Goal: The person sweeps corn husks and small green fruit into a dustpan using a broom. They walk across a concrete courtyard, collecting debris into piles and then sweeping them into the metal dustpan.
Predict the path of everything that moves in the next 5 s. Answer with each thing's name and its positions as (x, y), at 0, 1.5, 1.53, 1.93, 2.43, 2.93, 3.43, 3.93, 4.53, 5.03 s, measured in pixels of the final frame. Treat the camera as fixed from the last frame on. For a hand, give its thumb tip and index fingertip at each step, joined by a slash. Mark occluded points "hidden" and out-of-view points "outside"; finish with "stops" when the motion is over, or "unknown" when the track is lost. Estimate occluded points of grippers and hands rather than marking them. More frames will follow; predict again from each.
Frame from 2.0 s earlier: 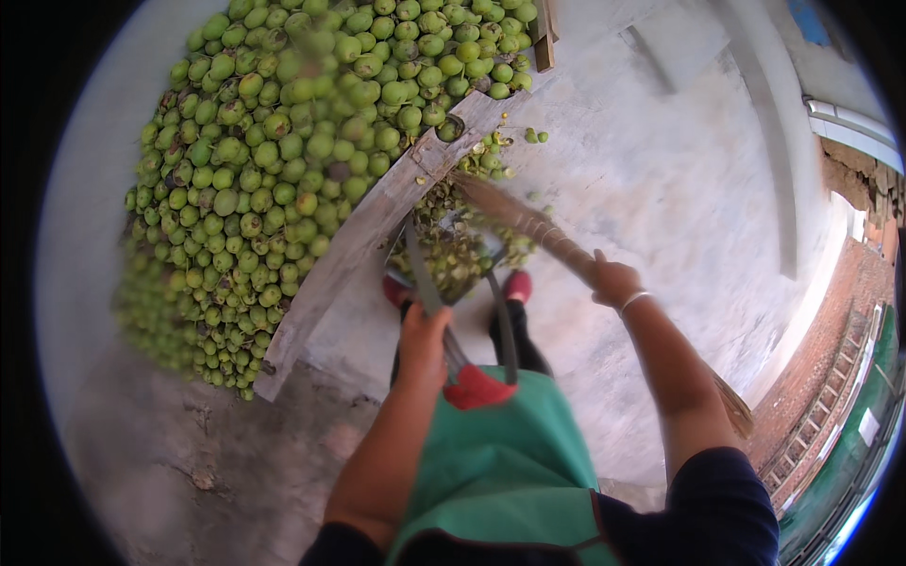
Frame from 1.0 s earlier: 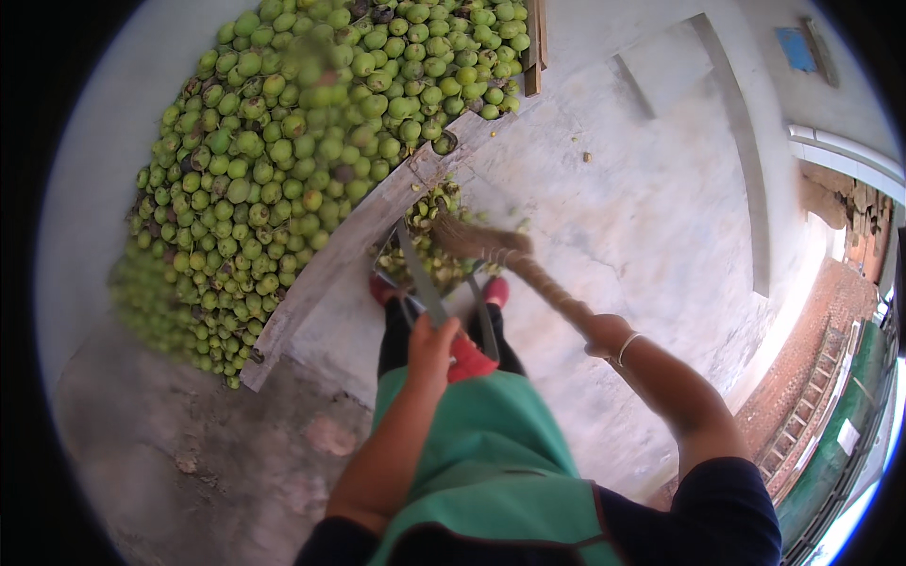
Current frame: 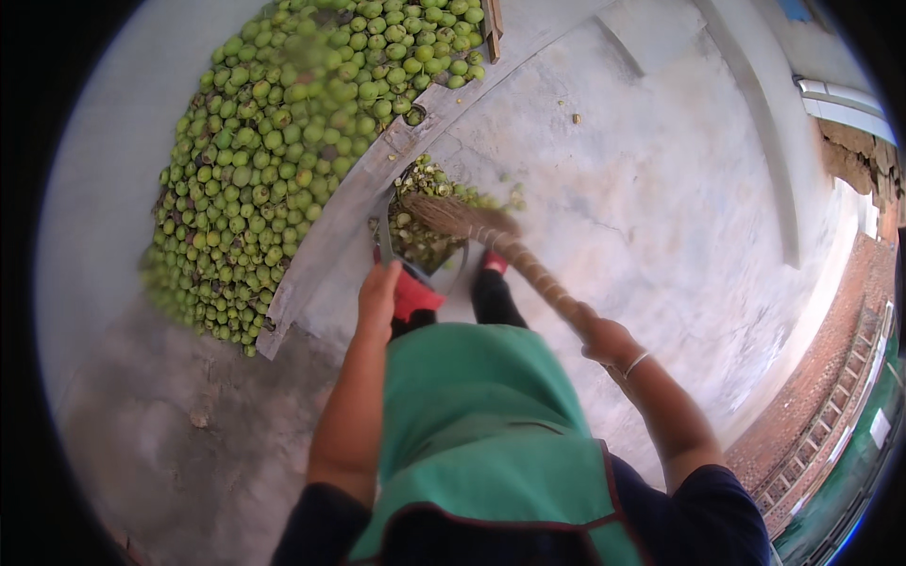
straw broom: (521, 259) (521, 217) (522, 219) (536, 226) (578, 336) (469, 449) (504, 504) hidden hidden hidden
metal dustpan with red-wrapped handle: (423, 243) (416, 235) (416, 235) (416, 235) (421, 223) (437, 243) (552, 366) (669, 396) (752, 402) (789, 383)
heap of green husk scraps: (429, 212) (444, 219) (444, 219) (444, 219) (445, 207) (460, 232) (557, 357) (669, 396) (749, 406) (787, 386)
left hand: (392, 262)/(400, 268) (464, 198)/(451, 183) (464, 192)/(450, 176) (354, 110)/(346, 111) (403, 245)/(412, 256) (439, 310)/(434, 310) (672, 559)/(673, 546) (776, 536)/(777, 525) (834, 461)/(829, 460) (854, 418)/(851, 417)
right hand: (588, 342)/(584, 298) (474, 294)/(477, 290) (475, 293)/(478, 289) (498, 306)/(498, 305) (551, 378)/(540, 379) (437, 481)/(433, 480) (520, 496)/(531, 488) (698, 507)/(693, 499) (781, 462)/(777, 461) (815, 425)/(812, 425)

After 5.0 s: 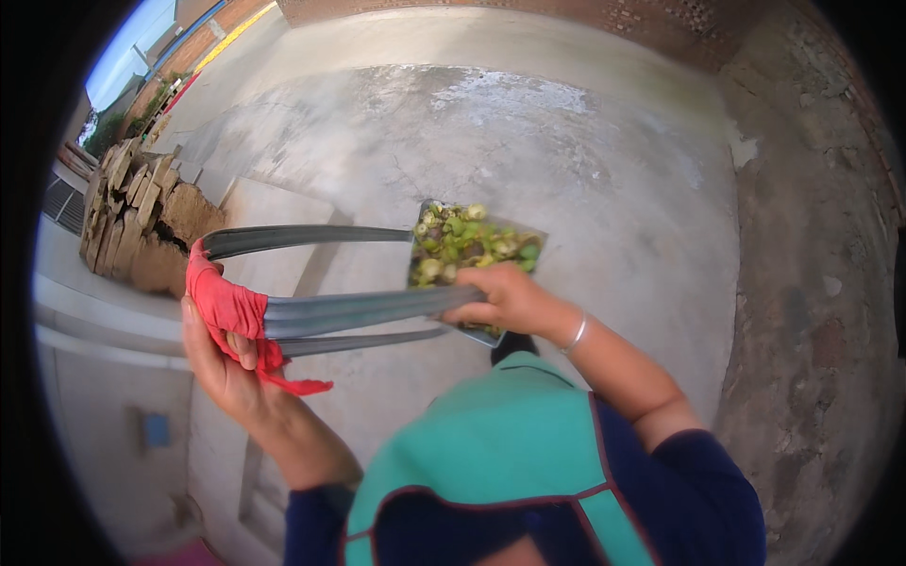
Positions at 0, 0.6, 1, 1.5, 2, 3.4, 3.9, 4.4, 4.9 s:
metal dustpan with red-wrapped handle: (460, 279) (369, 154) (317, 115) (272, 101) (241, 101) (203, 101) (198, 97) (195, 94) (191, 91)
heap of green husk scraps: (471, 252) (377, 161) (324, 121) (278, 105) (247, 103) (206, 102) (201, 98) (196, 95) (192, 92)
left hand: (179, 302)/(206, 258) (240, 68)/(250, 68) (238, 49)/(244, 50) (218, 60)/(220, 61) (200, 72)/(201, 72) (177, 84)/(178, 84) stops
right hand: (449, 321)/(467, 301) (338, 96)/(345, 93) (288, 56)/(294, 59) (239, 56)/(244, 59) (215, 67)/(219, 69) (185, 81)/(188, 82) (182, 81)/(184, 81) stops

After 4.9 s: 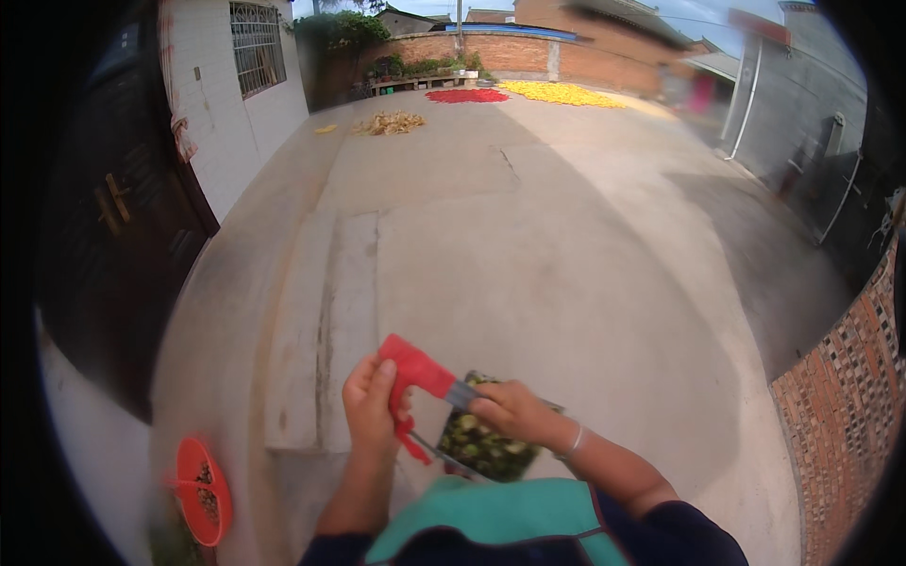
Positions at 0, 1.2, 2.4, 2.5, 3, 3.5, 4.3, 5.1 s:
metal dustpan with red-wrapped handle: (481, 427) (456, 108) (447, 79) (445, 78) (439, 72) (438, 69) (432, 68) (406, 66)
heap of green husk scraps: (484, 439) (455, 109) (446, 80) (445, 78) (438, 73) (437, 70) (434, 68) (406, 66)
left hand: (391, 363)/(400, 359) (433, 97)/(435, 99) (434, 74)/(435, 75) (433, 73)/(433, 74) (429, 68)/(430, 69) (427, 66)/(427, 67) (420, 63)/(421, 64) (398, 65)/(399, 65)
right hand: (473, 402)/(485, 415) (450, 106)/(453, 113) (443, 79)/(445, 82) (441, 77)/(443, 80) (437, 72)/(438, 75) (434, 69)/(435, 72) (426, 66)/(426, 69) (404, 66)/(404, 68)

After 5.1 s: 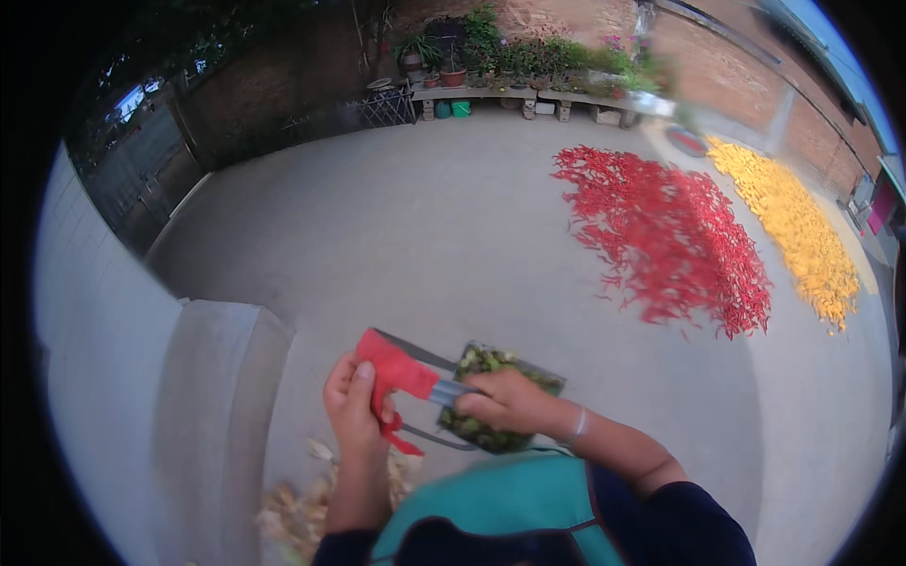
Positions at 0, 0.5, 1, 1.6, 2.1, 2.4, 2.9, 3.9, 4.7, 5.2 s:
metal dustpan with red-wrapped handle: (493, 396) (323, 173) (310, 121) (305, 120) (301, 105) (303, 91) (312, 80) (325, 87) stops
heap of green husk scraps: (498, 408) (323, 178) (310, 122) (305, 121) (299, 106) (304, 89) (311, 80) (325, 87) stops
left hand: (361, 364)/(373, 361) (284, 165)/(289, 166) (299, 116)/(303, 119) (305, 142)/(310, 145) (311, 126)/(313, 127) (309, 112)/(310, 112) (314, 98)/(314, 98) (321, 100)/(321, 101) stops
right hand: (458, 405)/(472, 407) (323, 172)/(334, 181) (303, 111)/(307, 116) (298, 96)/(299, 98) (295, 85)/(295, 85) (298, 77)/(299, 76) (308, 65)/(310, 65) (321, 80)/(323, 81) (324, 85)/(327, 86) (326, 85)/(328, 87)

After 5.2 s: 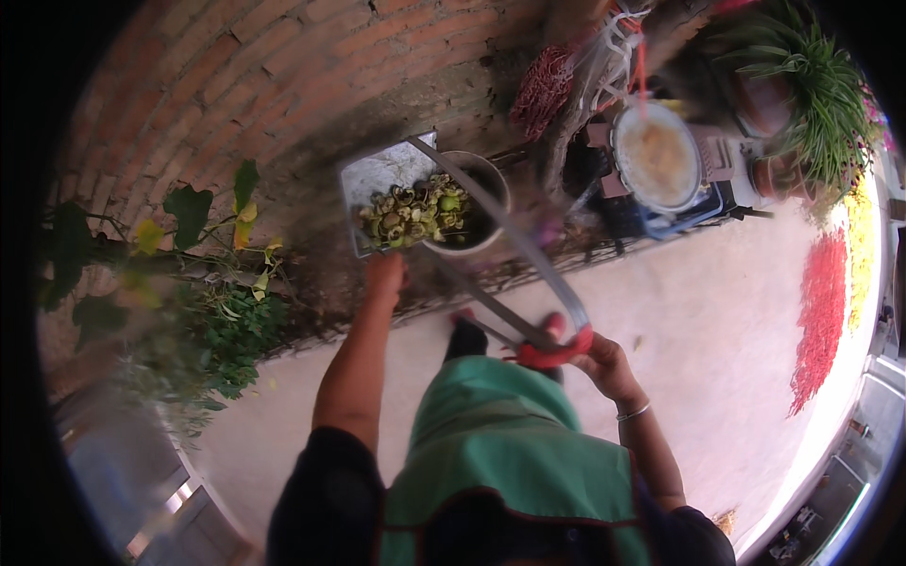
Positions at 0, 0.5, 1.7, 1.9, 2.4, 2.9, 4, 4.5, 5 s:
metal dustpan with red-wrapped handle: (402, 198) (438, 189) (793, 420) (797, 449) (795, 495) (795, 496) (792, 510) (787, 521) (769, 543)
heap of green husk scraps: (413, 212) (443, 216) hidden hidden hidden hidden hidden hidden hidden
left hand: (398, 253)/(398, 256) (436, 231)/(423, 229) (751, 373)/(745, 374) (776, 417)/(771, 415) (797, 497)/(792, 496) (800, 494)/(797, 494) (805, 504)/(803, 504) (801, 515)/(798, 515) (779, 540)/(778, 540)
right hand: (572, 361)/(568, 342) (593, 370)/(589, 352) (797, 498)/(793, 494) (805, 489)/(803, 486) (797, 497)/(795, 496) (792, 508)/(791, 508) (771, 537)/(770, 537) (770, 546)/(769, 546) (747, 564)/(747, 564)

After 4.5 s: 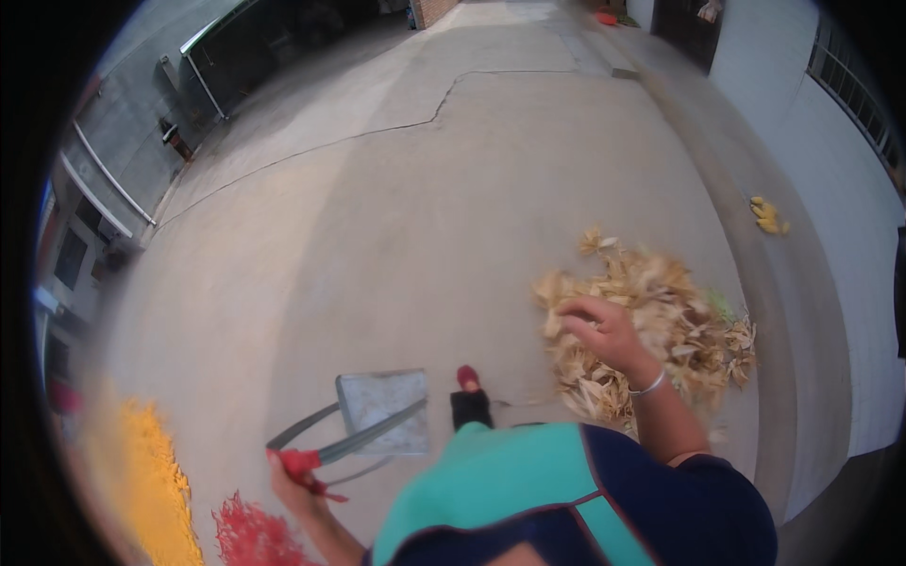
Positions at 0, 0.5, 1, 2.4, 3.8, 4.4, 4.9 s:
metal dustpan with red-wrapped handle: (379, 415) (420, 136) (467, 49) (483, 5) outside outside outside
left hand: (267, 455)/(290, 455) (361, 116)/(370, 127) (421, 40)/(428, 45) (470, 0)/(472, 3) outside outside outside
right hand: (569, 323)/(565, 315) (578, 128)/(577, 128) (540, 43)/(540, 44) (539, 7)/(539, 7) outside stops

